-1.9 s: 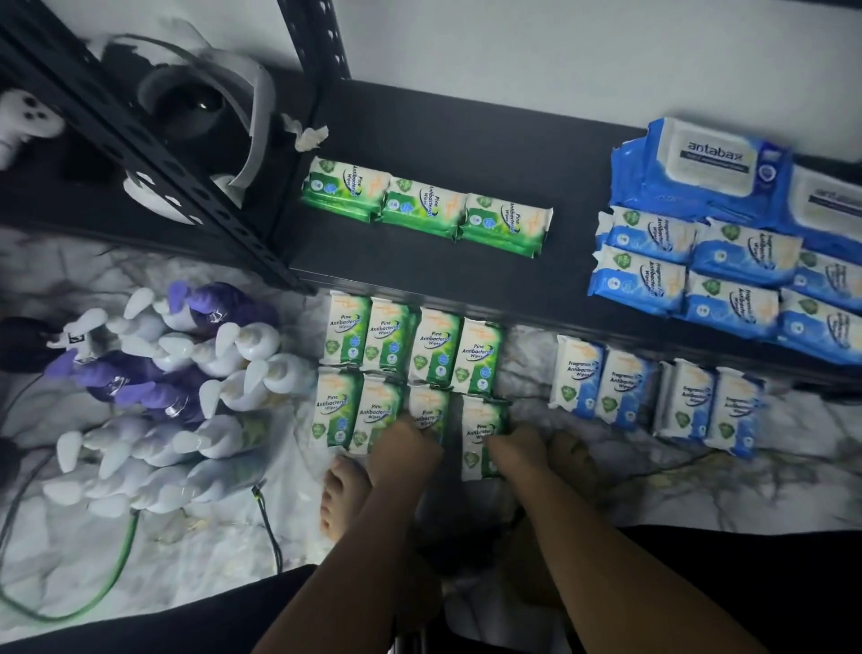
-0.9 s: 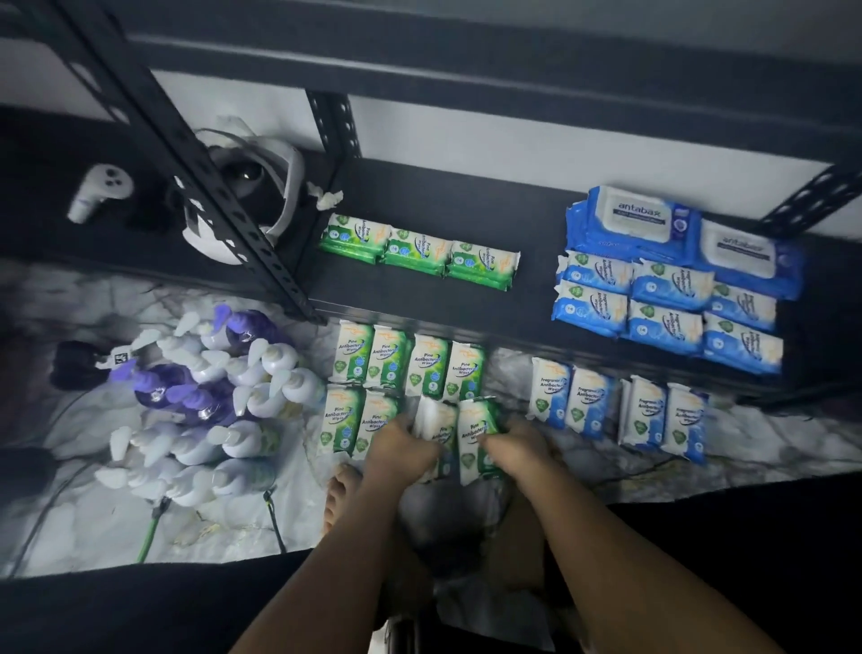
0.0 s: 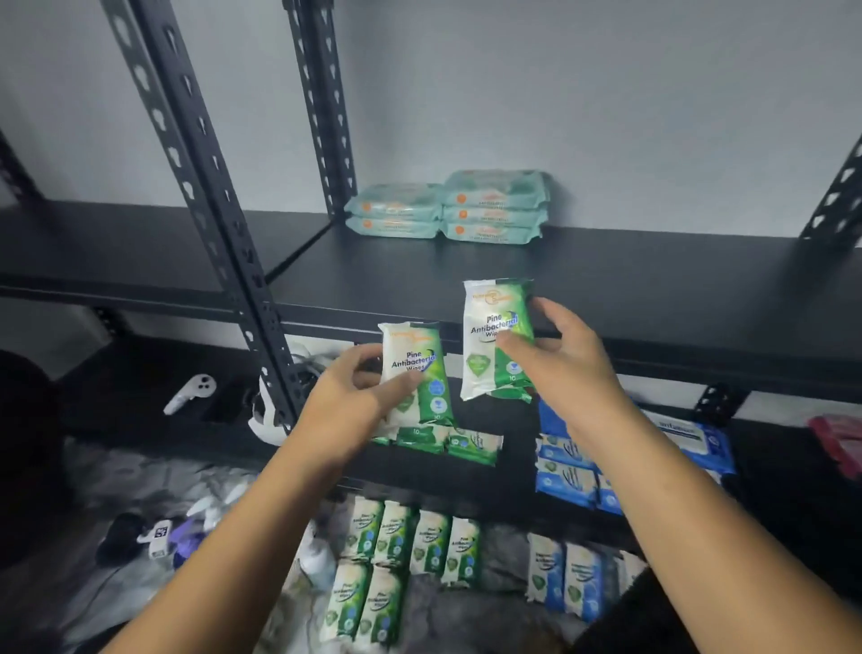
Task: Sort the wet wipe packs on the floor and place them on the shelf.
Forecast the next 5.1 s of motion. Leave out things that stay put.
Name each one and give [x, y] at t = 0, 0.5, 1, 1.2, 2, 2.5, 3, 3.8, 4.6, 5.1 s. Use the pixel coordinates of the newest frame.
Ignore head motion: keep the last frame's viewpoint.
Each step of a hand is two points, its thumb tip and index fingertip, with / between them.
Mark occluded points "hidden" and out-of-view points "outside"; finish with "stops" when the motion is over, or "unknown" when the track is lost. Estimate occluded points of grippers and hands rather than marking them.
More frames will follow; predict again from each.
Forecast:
green and white wipe pack stack: [415, 379] [422, 277] [423, 279] [421, 274] [395, 265] [338, 234] [343, 230] [334, 235] stops
green and white wipe pack stack: [497, 338] [479, 273] [474, 285] [473, 283] [436, 267] [364, 240] [371, 235] stops
left hand: [423, 374]/[403, 353] [428, 258]/[418, 265] [410, 258]/[415, 264] [429, 274]/[432, 252] [400, 296]/[403, 267] [329, 265]/[336, 237] [328, 261]/[344, 230] [330, 267]/[330, 220] [321, 590]/[323, 586] [344, 589]/[343, 598]
right hand: [497, 332]/[528, 295] [481, 254]/[501, 240] [482, 269]/[467, 258] [470, 272]/[461, 266] [435, 293]/[422, 267] [358, 262]/[360, 245] [366, 256]/[366, 241] [383, 261]/[379, 227] [414, 571]/[408, 575] [377, 603]/[392, 585]

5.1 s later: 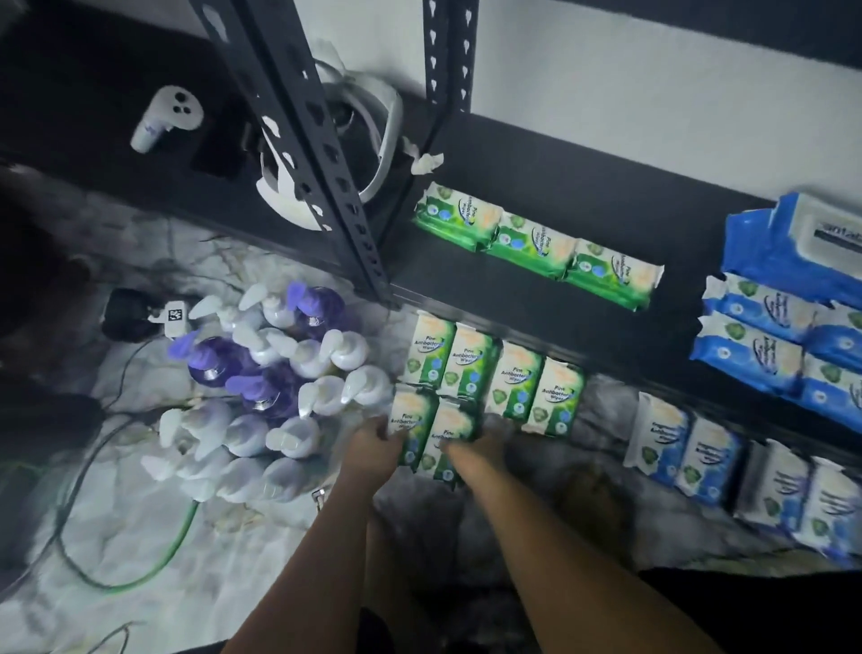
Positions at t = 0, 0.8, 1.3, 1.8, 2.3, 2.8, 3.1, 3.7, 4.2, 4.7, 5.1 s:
green and white wipe pack stack: [409, 425] [448, 451] [757, 293] hidden outside hidden outside outside outside outside outside
green and white wipe pack stack: [447, 440] [499, 461] hidden hidden outside hidden hidden outside outside outside outside
left hand: [404, 430]/[403, 435] [451, 464]/[452, 445] [822, 336]/[769, 213] unknown
right hand: [444, 448]/[462, 429] [483, 464]/[500, 454] unknown

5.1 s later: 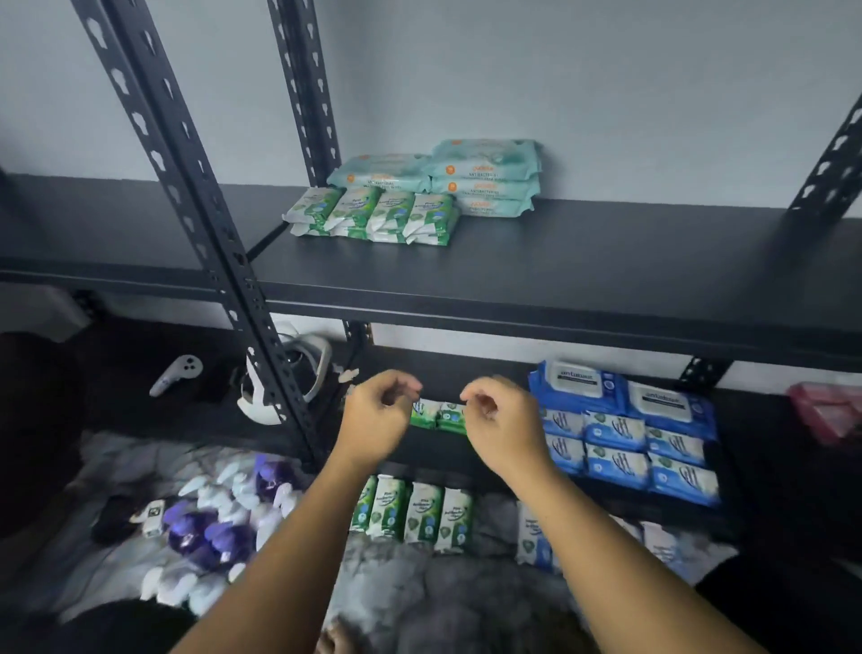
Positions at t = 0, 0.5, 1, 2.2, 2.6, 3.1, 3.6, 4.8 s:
green and white wipe pack stack: [423, 512] [423, 512] [427, 514] [450, 484] [474, 375] [490, 269] [485, 272] [475, 226]
green and white wipe pack stack: [455, 521] [455, 521] [456, 517] [496, 492] [540, 377] [538, 275] [548, 277] [514, 229]
left hand: [403, 402]/[421, 394] [417, 515]/[417, 510] [420, 517]/[414, 503] [460, 489]/[454, 491] [486, 373]/[465, 358] [493, 254]/[479, 226] [494, 258]/[491, 245] [463, 242]/[479, 222]
right hand: [476, 402]/[460, 400] [486, 512]/[482, 518] [452, 521]/[459, 524] [494, 487]/[503, 496] [540, 377]/[550, 367] [545, 258]/[560, 241] [547, 281]/[545, 268] [520, 252]/[513, 232]

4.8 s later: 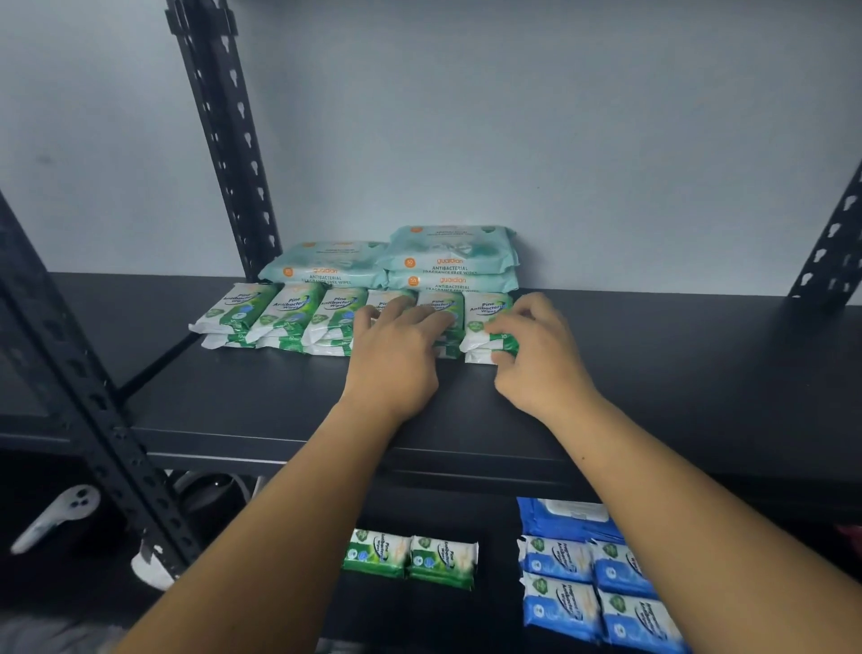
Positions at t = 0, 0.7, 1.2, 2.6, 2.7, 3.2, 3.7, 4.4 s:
green and white wipe pack stack: outside outside outside outside outside outside outside [402, 422]
green and white wipe pack stack: outside outside outside outside outside outside outside [489, 424]
left hand: [426, 348]/[446, 322] [397, 379]/[405, 336] [228, 640]/[250, 626] outside outside outside outside [384, 404]/[363, 419]
right hand: [500, 358]/[489, 332] [520, 370]/[504, 329] outside/[354, 644] outside outside outside outside/[451, 568] [497, 395]/[516, 382]

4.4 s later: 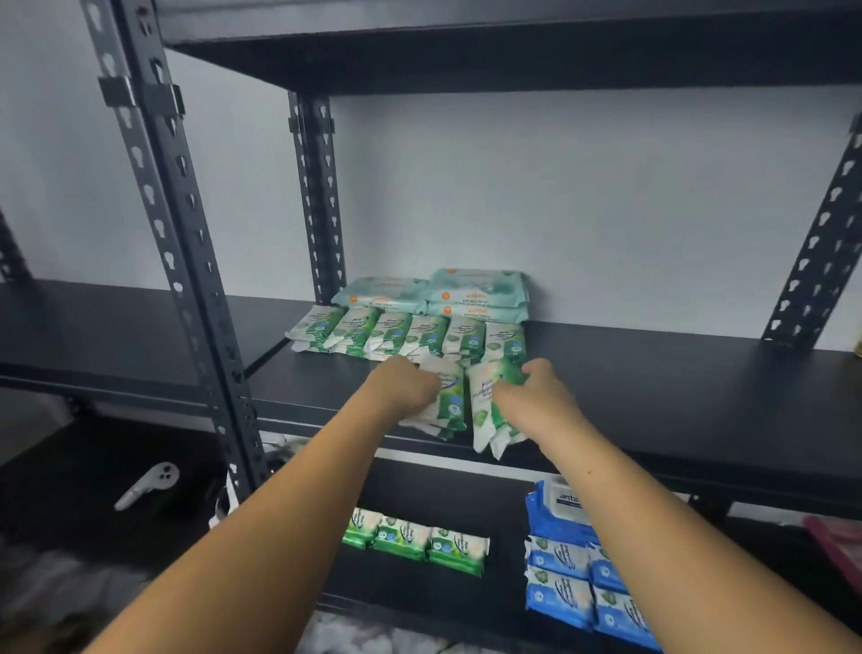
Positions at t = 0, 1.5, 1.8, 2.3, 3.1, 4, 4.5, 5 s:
green and white wipe pack stack: [438, 396] [315, 379] [291, 353] [291, 354] [283, 359] stops
green and white wipe pack stack: [496, 403] [358, 384] [329, 366] stops
green and white wipe pack stack: [401, 537] [401, 537] [401, 537] [401, 537] [401, 537] [410, 538] [428, 541] [416, 598]
green and white wipe pack stack: [458, 550] [458, 550] [458, 550] [458, 550] [458, 550] [456, 541] [457, 543] [461, 596]
left hand: [426, 386]/[413, 391] [292, 409]/[325, 383] [256, 398]/[283, 378] [266, 397]/[290, 373] [346, 581]/[354, 574] [399, 535]/[406, 529] [419, 543]/[409, 534] [416, 599]/[412, 600]
right hand: [502, 383]/[516, 378] [363, 407]/[354, 375] [329, 389]/[323, 358] [323, 390]/[318, 360] [444, 596]/[447, 600] [453, 534]/[458, 549] [455, 532]/[465, 535] [447, 587]/[466, 581]

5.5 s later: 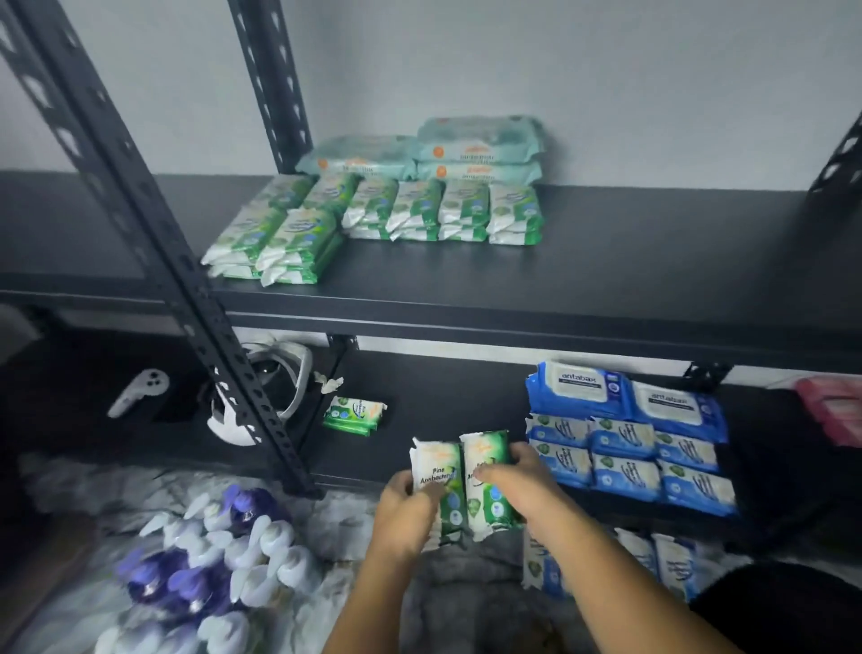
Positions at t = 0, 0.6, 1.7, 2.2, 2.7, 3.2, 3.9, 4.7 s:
green and white wipe pack stack: [438, 490] [465, 266] [465, 256] [462, 243] [463, 241] [455, 246] stops
green and white wipe pack stack: [489, 483] [551, 268] [535, 261] [524, 248] stops
left hand: [442, 488]/[440, 489] [474, 242]/[435, 198] [464, 297]/[479, 247] [457, 281]/[475, 233] [463, 283]/[472, 224] [367, 413]/[386, 419] [363, 404]/[369, 389] [357, 430]/[357, 419]
right hand: [477, 475]/[490, 463] [536, 238]/[564, 224] [533, 298]/[526, 263] [517, 282]/[516, 243] [521, 278]/[530, 222] [453, 415]/[448, 419] [451, 435]/[458, 410] [445, 439]/[452, 416]

